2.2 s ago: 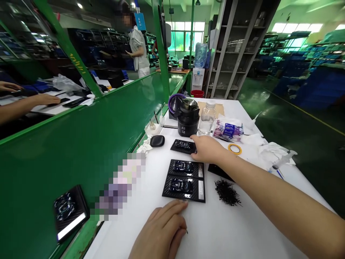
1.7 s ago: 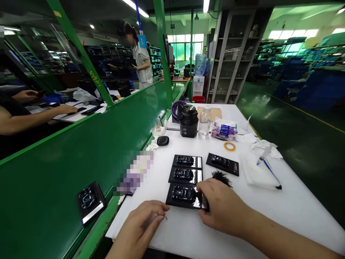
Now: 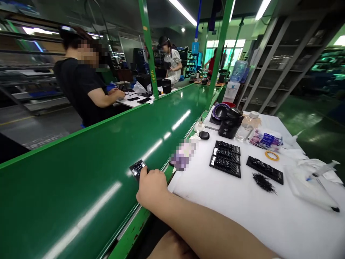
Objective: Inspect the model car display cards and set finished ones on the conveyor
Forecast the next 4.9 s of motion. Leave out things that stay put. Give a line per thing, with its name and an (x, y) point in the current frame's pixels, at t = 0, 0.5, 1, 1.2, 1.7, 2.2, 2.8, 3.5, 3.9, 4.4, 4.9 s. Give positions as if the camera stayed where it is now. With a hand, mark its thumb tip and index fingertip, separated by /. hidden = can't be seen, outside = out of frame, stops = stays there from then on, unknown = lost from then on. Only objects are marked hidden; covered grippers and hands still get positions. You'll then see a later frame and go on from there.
black model car display card: (140, 171) (250, 205) (280, 200) stops
clear glue syringe: (322, 170) (322, 170) (322, 170) (319, 164) outside outside (337, 208) (336, 209) (335, 209) stops
tiny thin black part: hidden hidden (294, 150) (276, 158) (283, 166) (280, 164) (282, 164) stops
right hand: (140, 192)/(146, 168) (296, 237)/(273, 196) outside (314, 165)/(318, 150) (344, 164)/outside outside outside/(342, 214) outside/(343, 214) outside/(342, 213) outside/(341, 213) outside/(340, 213)

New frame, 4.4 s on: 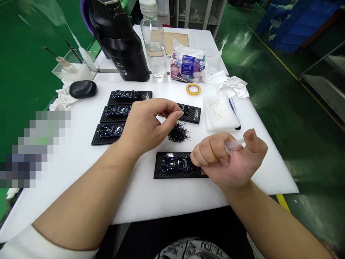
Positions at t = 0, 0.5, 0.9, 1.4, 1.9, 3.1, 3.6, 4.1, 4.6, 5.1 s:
black model car display card: (186, 113) (186, 113) (186, 113) (186, 113) (186, 113) (186, 113) (176, 108) (177, 102) (74, 201) (77, 201)
black model car display card: (180, 165) (180, 165) (180, 165) (180, 165) (167, 172) (150, 174) (159, 159) (165, 148) stops
clear glue syringe: (230, 147) (231, 147) (264, 141) (233, 102) stops
tiny thin black part: (183, 112) (183, 112) (179, 110) (180, 110) (148, 170) hidden hidden (171, 186) (33, 224) hidden
left hand: (180, 112)/(179, 116) (180, 112)/(178, 116) (175, 108)/(175, 112) (176, 108)/(176, 112) (134, 176)/(147, 172) unknown
right hand: (263, 120)/(230, 163) (254, 123)/(229, 162) unknown

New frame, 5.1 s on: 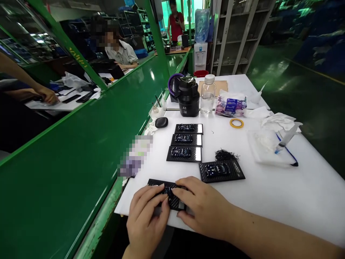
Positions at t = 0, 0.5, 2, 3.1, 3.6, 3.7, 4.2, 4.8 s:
tiny thin black part: hidden hidden hidden hidden hidden hidden (210, 131) (219, 138)
left hand: (163, 198)/(168, 197) (163, 193)/(161, 191) (159, 188)/(151, 176) (159, 206)/(163, 174) unknown
right hand: (180, 214)/(172, 196) (178, 213)/(169, 197) (181, 211)/(170, 197) (189, 201)/(185, 195) (236, 142)/(238, 141) (227, 141)/(230, 141) (209, 130)/(211, 129) (221, 139)/(219, 137)

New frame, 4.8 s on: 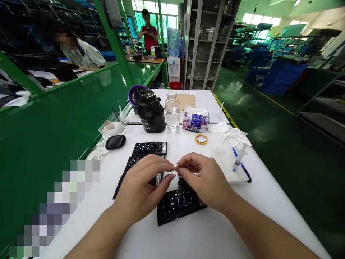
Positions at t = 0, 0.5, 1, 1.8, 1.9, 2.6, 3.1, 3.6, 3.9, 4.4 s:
black model car display card: (123, 187) (123, 187) (123, 187) (123, 187) (123, 187) (123, 187) (133, 192) (114, 205) (91, 234) (99, 230)
tiny thin black part: (176, 170) (175, 169) (175, 176) (181, 178) (181, 179) (139, 185) outside outside hidden hidden
left hand: (171, 173)/(175, 171) (169, 168)/(173, 171) (171, 174)/(170, 182) (173, 182)/(174, 183) (173, 182)/(177, 184) (133, 187)/(134, 191) outside outside (74, 245)/(81, 243) (88, 235)/(96, 234)
right hand: (179, 170)/(176, 168) (177, 173)/(177, 174) (178, 179)/(180, 184) (185, 179)/(187, 181) (187, 179)/(188, 181) (172, 180)/(173, 179) (148, 200)/(154, 179) (129, 213)/(141, 194) (112, 253)/(114, 227) (115, 251)/(102, 227)

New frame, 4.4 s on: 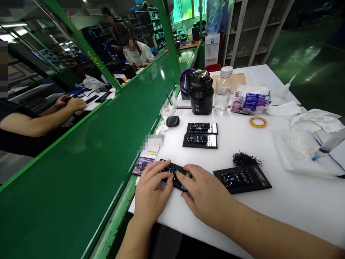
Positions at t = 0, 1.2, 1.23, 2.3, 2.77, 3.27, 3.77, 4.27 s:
left hand: (168, 176)/(173, 177) (169, 170)/(165, 159) (170, 170)/(165, 159) (171, 169)/(164, 160) (170, 170)/(165, 159) (169, 170)/(165, 159) (170, 170)/(167, 158) (168, 171)/(166, 156)

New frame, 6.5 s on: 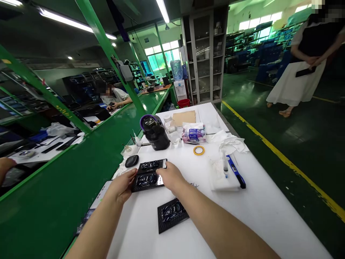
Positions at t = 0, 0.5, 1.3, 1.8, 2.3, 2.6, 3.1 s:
black model car display card: hidden hidden (125, 229) (144, 175) (147, 193) (146, 200) (139, 201)
crumpled white cloth: (120, 171) (120, 171) (120, 171) (120, 171) (118, 172) (114, 165) (107, 177)

